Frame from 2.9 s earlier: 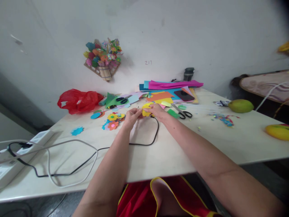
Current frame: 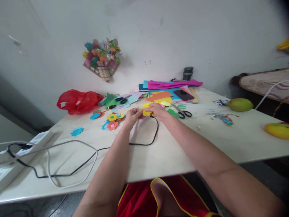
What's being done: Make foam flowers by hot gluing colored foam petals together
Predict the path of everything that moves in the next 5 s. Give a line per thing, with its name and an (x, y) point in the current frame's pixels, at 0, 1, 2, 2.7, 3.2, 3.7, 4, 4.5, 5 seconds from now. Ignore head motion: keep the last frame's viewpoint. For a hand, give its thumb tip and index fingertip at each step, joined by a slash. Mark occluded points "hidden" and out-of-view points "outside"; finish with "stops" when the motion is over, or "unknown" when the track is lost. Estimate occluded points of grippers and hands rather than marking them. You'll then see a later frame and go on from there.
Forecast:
yellow foam flower with green center: (146, 110) (144, 109) (141, 112) (143, 109) (143, 109) (125, 105) (116, 109) (113, 115) (113, 116)
left hand: (144, 109)/(142, 113) (141, 108)/(140, 112) (141, 108)/(139, 113) (141, 108)/(139, 112) (140, 108)/(139, 111) (122, 106)/(122, 108) (113, 110)/(114, 112) (110, 116)/(109, 116) (133, 108)/(134, 108)
right hand: (143, 109)/(147, 110) (143, 107)/(149, 111) (143, 108)/(146, 111) (145, 105)/(146, 108) (146, 103)/(147, 107) (151, 101)/(152, 107) (152, 101)/(152, 106) (152, 102)/(152, 107) (153, 102)/(154, 105)

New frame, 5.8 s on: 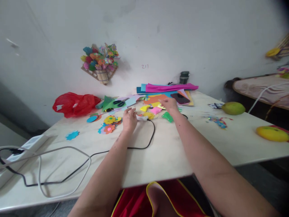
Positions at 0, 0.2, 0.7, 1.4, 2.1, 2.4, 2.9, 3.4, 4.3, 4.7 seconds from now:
small clear packet of green pieces: (168, 116) (168, 116) (167, 116) (138, 113) (137, 112) (138, 112) (138, 113) (138, 113) (136, 111) (136, 111)
right hand: (159, 101)/(161, 106) (162, 109)/(164, 109) (164, 116)/(163, 110) (146, 105)/(145, 101) (147, 108)/(147, 109) (147, 109)/(146, 109) (146, 110)/(146, 109) (146, 111)/(146, 109) (143, 110)/(145, 108) (144, 109)/(145, 108)

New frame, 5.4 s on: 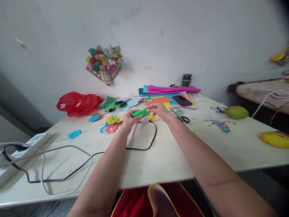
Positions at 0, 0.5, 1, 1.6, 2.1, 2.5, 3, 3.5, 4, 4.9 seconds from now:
right hand: (149, 111)/(147, 109) (150, 111)/(147, 111) (146, 114)/(145, 114) (143, 114)/(144, 113) (143, 115)/(144, 114) (143, 115)/(144, 114) (145, 112)/(141, 112) (143, 115)/(142, 115) (142, 117)/(143, 117) (145, 108)/(147, 109)

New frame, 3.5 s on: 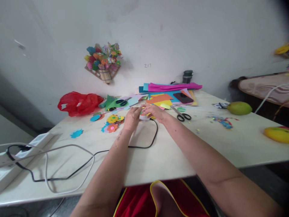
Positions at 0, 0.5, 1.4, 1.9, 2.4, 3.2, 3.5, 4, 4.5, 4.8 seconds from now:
right hand: (144, 113)/(143, 113) (143, 115)/(143, 115) (145, 106)/(147, 107) (145, 109)/(147, 112) (145, 112)/(143, 111) (145, 110)/(145, 108) stops

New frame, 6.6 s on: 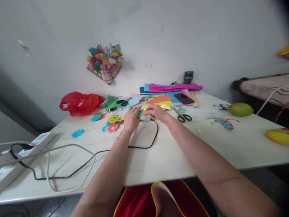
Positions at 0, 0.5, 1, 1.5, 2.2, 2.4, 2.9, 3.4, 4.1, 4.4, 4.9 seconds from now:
left hand: (138, 115)/(142, 106) (144, 115)/(141, 110) (144, 117)/(141, 110) (143, 116)/(140, 110) (142, 117)/(140, 110) (143, 117)/(140, 111) (144, 118)/(142, 111) (144, 118)/(140, 111) stops
right hand: (145, 113)/(147, 113) (145, 114)/(145, 114) (144, 116)/(145, 112) (143, 114)/(143, 112) (141, 113)/(141, 113) (142, 114)/(142, 114) (144, 116)/(143, 115) (149, 110)/(147, 111) (146, 107)/(147, 109) stops

